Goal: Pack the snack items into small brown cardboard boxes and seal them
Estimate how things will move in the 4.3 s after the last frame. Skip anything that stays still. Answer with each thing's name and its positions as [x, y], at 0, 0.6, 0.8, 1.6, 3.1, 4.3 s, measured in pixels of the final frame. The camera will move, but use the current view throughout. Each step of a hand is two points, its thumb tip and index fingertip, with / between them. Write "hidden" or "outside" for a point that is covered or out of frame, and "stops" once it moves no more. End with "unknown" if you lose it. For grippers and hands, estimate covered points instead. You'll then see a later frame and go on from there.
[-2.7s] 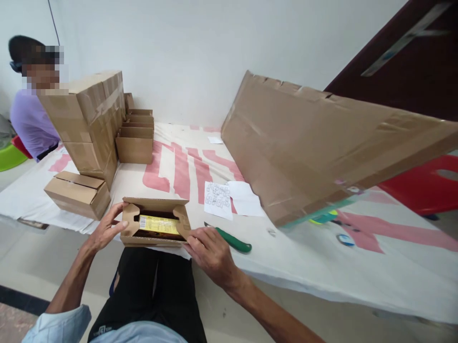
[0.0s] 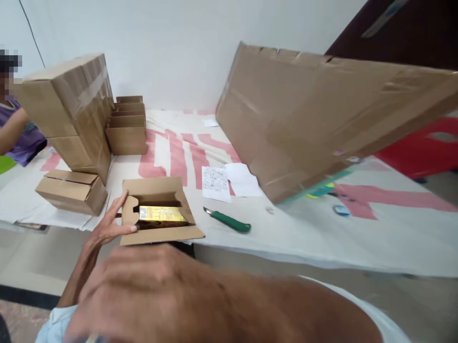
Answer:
small brown cardboard box: [160, 213] [155, 214] [156, 216] [164, 222] stops
yellow snack box: [161, 214] [159, 214] [160, 208] [163, 182] [141, 159] [144, 103]
left hand: [139, 225]/[131, 191] [139, 223]/[131, 192] [138, 223]/[130, 192] [138, 174]/[138, 159] [138, 172]/[137, 173] [131, 134]/[129, 117]
right hand: [127, 291]/[100, 286] [171, 219]/[175, 215] [173, 211]/[171, 202] [167, 160]/[164, 150] [150, 154]/[146, 158] [170, 113]/[165, 85]

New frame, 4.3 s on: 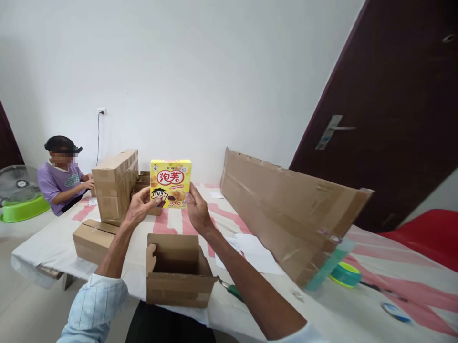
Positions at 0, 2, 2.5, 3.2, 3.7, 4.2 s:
small brown cardboard box: [179, 273] hidden hidden [180, 261] stops
yellow snack box: [170, 184] [150, 212] [152, 208] [154, 199] stops
left hand: [163, 199]/[161, 189] [149, 222]/[146, 224] [156, 215]/[153, 216] [161, 210]/[160, 212] [152, 287]/[149, 241] [163, 287]/[155, 243]

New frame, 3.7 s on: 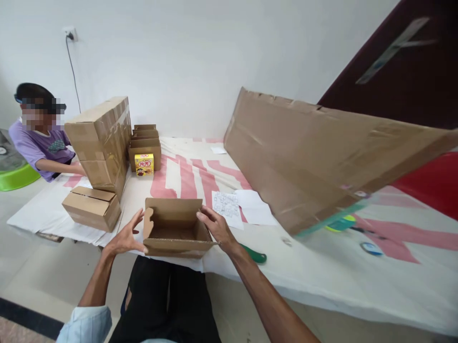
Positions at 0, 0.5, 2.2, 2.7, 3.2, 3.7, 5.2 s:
small brown cardboard box: [177, 229] [179, 229] [161, 211] [142, 177] [145, 168] [148, 160] [148, 160]
patterned paper sheet: [227, 209] [227, 209] [227, 209] [227, 209] [227, 209] [227, 209] [248, 198]
folded white paper: [255, 207] [255, 207] [255, 207] [255, 207] [255, 207] [255, 207] [273, 195]
left hand: [148, 251]/[142, 207] [159, 250]/[149, 208] [152, 227]/[145, 230] [158, 187]/[156, 191] unknown
right hand: [196, 212]/[192, 207] [209, 213]/[198, 208] [186, 202]/[182, 197] [170, 181]/[167, 180] [249, 249]/[242, 236] [252, 214]/[253, 205] [254, 197]/[249, 195]

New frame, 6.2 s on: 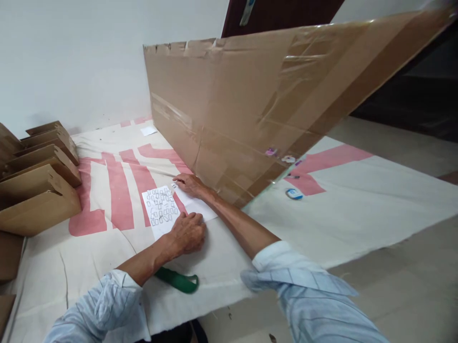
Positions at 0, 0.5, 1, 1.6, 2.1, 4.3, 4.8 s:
left hand: [202, 236]/[200, 233] [203, 235]/[201, 232] [203, 235]/[202, 233] [179, 185]/[173, 194] [177, 199]/[174, 203] unknown

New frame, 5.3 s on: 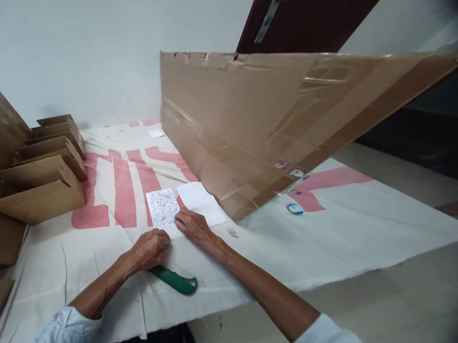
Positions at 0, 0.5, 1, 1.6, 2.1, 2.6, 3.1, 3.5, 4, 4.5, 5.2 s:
folded white paper: [201, 202] [201, 202] [201, 202] [201, 202] [201, 202] [201, 202] [201, 202] [201, 202] [201, 202] [193, 192] [179, 172]
right hand: [177, 219]/[176, 223] [192, 218]/[188, 212] [195, 224]/[194, 216] [193, 222]/[193, 214] [199, 232]/[195, 223] [230, 236]/[229, 227] [231, 226]/[230, 225] [234, 227]/[231, 224] [232, 227]/[232, 221] [191, 213]/[191, 202] [184, 181]/[183, 184]

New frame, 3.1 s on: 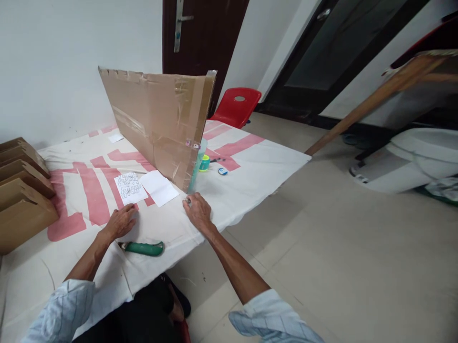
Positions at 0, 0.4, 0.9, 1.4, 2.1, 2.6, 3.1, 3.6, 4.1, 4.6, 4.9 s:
green utility knife: [142, 248] [142, 248] [142, 248] [142, 248] [142, 248] [142, 248] [142, 248] [139, 266] [138, 276] [137, 271] [137, 268]
small brown cardboard box: outside outside outside outside outside outside outside outside outside outside [40, 318]
folded white paper: [159, 188] [159, 188] [159, 188] [154, 183] [142, 171] [136, 175] [129, 180] stops
left hand: [133, 219]/[138, 213] [136, 220]/[140, 214] [138, 225]/[140, 217] [138, 233]/[139, 225] [145, 243]/[144, 238] [165, 243]/[161, 239] [169, 245]/[166, 242] [69, 296]/[79, 285] outside outside outside
right hand: [186, 201]/[186, 201] [188, 201]/[186, 199] [185, 201]/[185, 197] [157, 201]/[156, 193] [147, 177]/[147, 180] unknown

